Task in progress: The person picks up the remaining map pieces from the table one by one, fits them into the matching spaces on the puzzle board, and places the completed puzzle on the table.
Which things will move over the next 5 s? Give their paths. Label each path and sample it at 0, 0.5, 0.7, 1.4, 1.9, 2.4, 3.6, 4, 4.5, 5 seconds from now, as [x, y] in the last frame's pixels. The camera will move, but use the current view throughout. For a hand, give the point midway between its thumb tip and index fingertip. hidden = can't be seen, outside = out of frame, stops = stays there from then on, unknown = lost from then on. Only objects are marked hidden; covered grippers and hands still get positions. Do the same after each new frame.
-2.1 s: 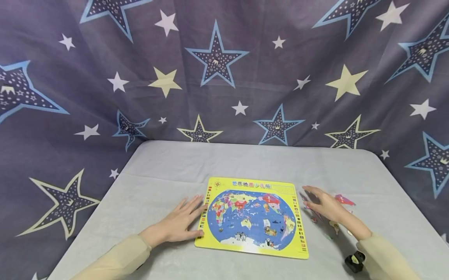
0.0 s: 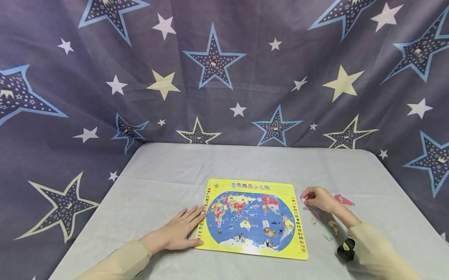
small lilac puzzle piece: [304, 199] [302, 199] [300, 197] [287, 196] [279, 195] [271, 196] [260, 198] stops
right hand: [298, 200] [298, 198] [295, 196] [282, 194] [275, 193] [267, 194] [256, 195] stops

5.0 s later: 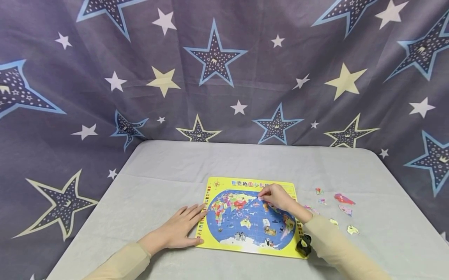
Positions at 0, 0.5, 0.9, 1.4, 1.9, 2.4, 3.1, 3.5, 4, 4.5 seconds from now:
right hand: [255, 196] [254, 196] [254, 197] [255, 197] [258, 197] [273, 192] [290, 190] [302, 189] [313, 192] [326, 195]

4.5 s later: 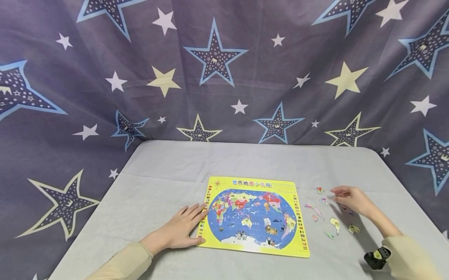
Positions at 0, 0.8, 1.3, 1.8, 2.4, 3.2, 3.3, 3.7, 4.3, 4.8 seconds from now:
large red-pink puzzle piece: [344, 196] [345, 196] [345, 196] [344, 197] [344, 197] [344, 197] [344, 197] [344, 197] [339, 196] [324, 193]
right hand: [326, 194] [334, 196] [334, 196] [333, 196] [334, 196] [336, 197] [336, 197] [339, 196] [336, 193] [321, 189]

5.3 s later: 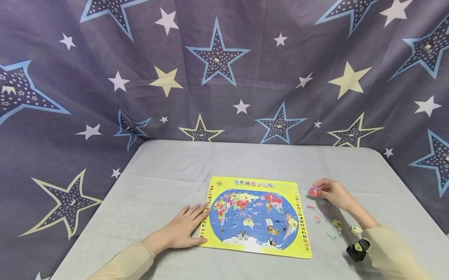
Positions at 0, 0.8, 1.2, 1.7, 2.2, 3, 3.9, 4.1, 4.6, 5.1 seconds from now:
large red-pink puzzle piece: [315, 192] [296, 190] [288, 190] [281, 193] [275, 196] [272, 197] stops
right hand: [310, 189] [291, 188] [284, 187] [276, 190] [271, 191] [267, 193] stops

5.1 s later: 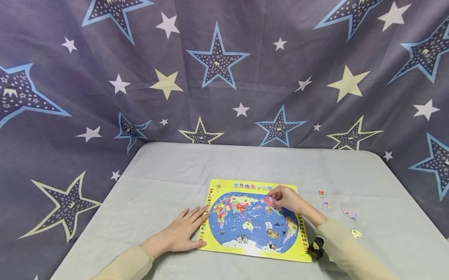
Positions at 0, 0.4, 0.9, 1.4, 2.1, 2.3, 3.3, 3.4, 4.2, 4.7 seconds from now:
right hand: [265, 198] [265, 199] [265, 199] [266, 199] [276, 198] [280, 198] [309, 201] [311, 201] [335, 205] [341, 211]

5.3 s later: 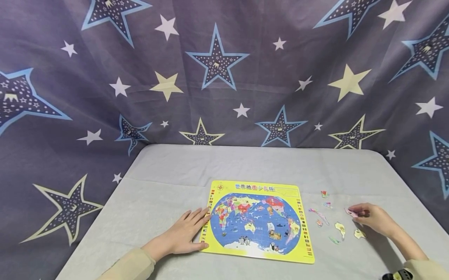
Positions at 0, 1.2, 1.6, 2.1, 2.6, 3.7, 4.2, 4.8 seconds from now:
pale pink and purple puzzle piece: [353, 213] [352, 213] [352, 212] [351, 213] [348, 211] [316, 204] [301, 202] [290, 204]
right hand: [345, 214] [346, 214] [346, 214] [345, 213] [342, 210] [311, 203] [295, 202] [286, 202]

